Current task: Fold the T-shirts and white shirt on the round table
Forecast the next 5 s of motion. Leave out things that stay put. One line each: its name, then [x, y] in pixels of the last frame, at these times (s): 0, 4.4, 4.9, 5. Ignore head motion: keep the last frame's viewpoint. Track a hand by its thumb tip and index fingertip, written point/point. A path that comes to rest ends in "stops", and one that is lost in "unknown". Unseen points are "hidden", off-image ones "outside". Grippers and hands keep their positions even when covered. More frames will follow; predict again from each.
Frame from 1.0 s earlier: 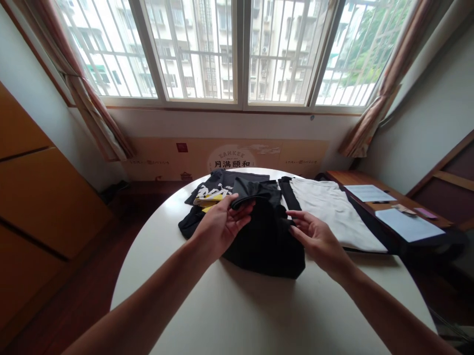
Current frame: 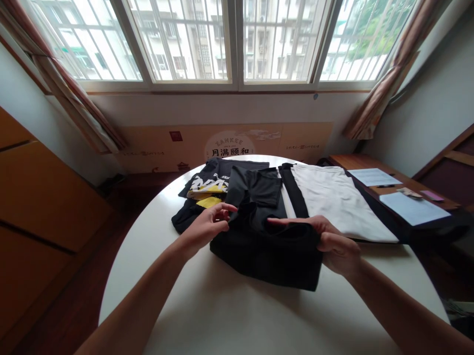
plain black T-shirt: [264, 235] [264, 250] [256, 258] [255, 265]
left hand: [233, 225]/[237, 212] [231, 226]/[216, 241] [241, 236]/[235, 238] [241, 227]/[237, 232]
right hand: [316, 251]/[277, 230] [283, 242]/[272, 221] [285, 330]/[259, 287] [287, 346]/[256, 311]

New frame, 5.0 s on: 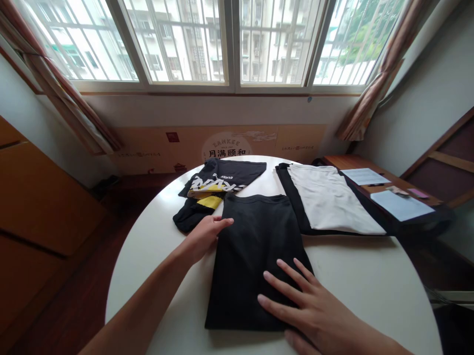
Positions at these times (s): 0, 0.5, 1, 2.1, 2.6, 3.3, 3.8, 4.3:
plain black T-shirt: [256, 258] [253, 288] [250, 303] [256, 299] [354, 270] [323, 195] [326, 201] [320, 201]
left hand: [242, 223]/[237, 228] [232, 239]/[235, 229] [218, 262]/[220, 250] [219, 259]/[220, 247] [322, 211]/[313, 203] [327, 213]/[299, 198] [310, 226]/[310, 220] [309, 225]/[304, 228]
right hand: [287, 331]/[258, 301] [307, 303]/[294, 263] [279, 257]/[266, 259] [304, 266]/[292, 242] [410, 203]/[399, 202] [340, 188]/[354, 187] [364, 206]/[370, 213] [297, 185]/[297, 175]

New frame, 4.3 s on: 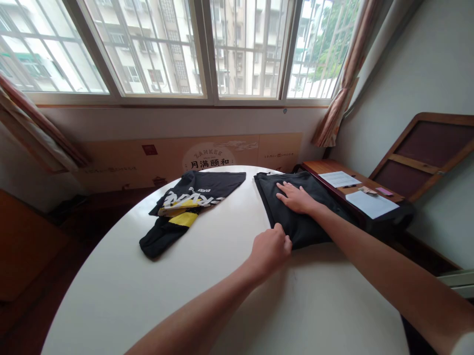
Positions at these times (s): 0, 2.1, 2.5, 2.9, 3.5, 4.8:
plain black T-shirt: [298, 210] [287, 218] [293, 217] [291, 221] stops
black T-shirt with yellow and white print: [189, 202] [189, 202] [189, 202] [197, 197] [193, 226] hidden
left hand: [286, 238]/[282, 240] [290, 247]/[285, 244] [286, 246]/[282, 247] [194, 218]/[195, 202] [198, 187]/[198, 190] [202, 196]/[198, 197]
right hand: [276, 195]/[276, 185] [294, 193]/[294, 187] [308, 192]/[310, 188] [308, 192]/[310, 188] [291, 194]/[289, 182] unknown

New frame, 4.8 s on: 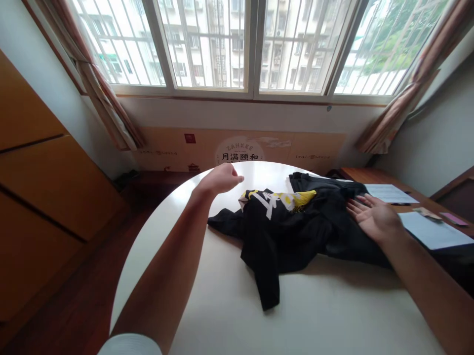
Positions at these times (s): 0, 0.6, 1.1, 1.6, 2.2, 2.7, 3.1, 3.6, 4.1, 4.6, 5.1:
black T-shirt with yellow and white print: hidden [278, 216] [272, 236] [292, 238] [297, 225] [299, 241] [285, 236] [286, 242] [243, 213] [244, 217] [259, 220]
left hand: [242, 183]/[238, 183] [255, 188]/[248, 196] [240, 180]/[230, 188] [240, 212]/[242, 210] [279, 219]/[287, 189] [282, 203]/[274, 204] [240, 180]/[230, 188] [235, 206]/[228, 207] unknown

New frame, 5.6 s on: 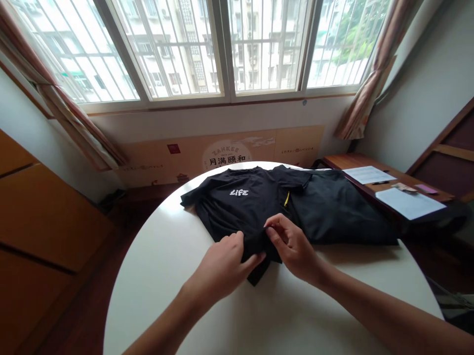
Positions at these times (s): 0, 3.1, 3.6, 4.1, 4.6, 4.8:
black T-shirt with yellow and white print: [244, 215] [244, 252] [240, 250] [232, 245] [241, 251] [243, 254]
left hand: [264, 261]/[248, 259] [186, 193]/[184, 196] [212, 192]/[209, 187] [214, 190]/[209, 182] [225, 199]/[222, 189] [227, 200]/[223, 189]

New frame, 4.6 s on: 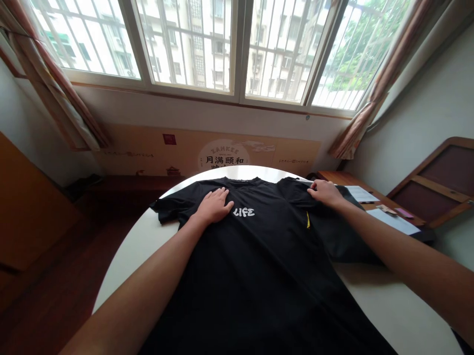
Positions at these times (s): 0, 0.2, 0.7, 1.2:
left hand: [233, 202]/[229, 191] [235, 202]/[230, 190] [218, 192]/[217, 182] [217, 195]/[212, 185]
right hand: [309, 188]/[311, 188] [319, 186]/[319, 190] [247, 194]/[254, 185] [252, 185]/[262, 176]

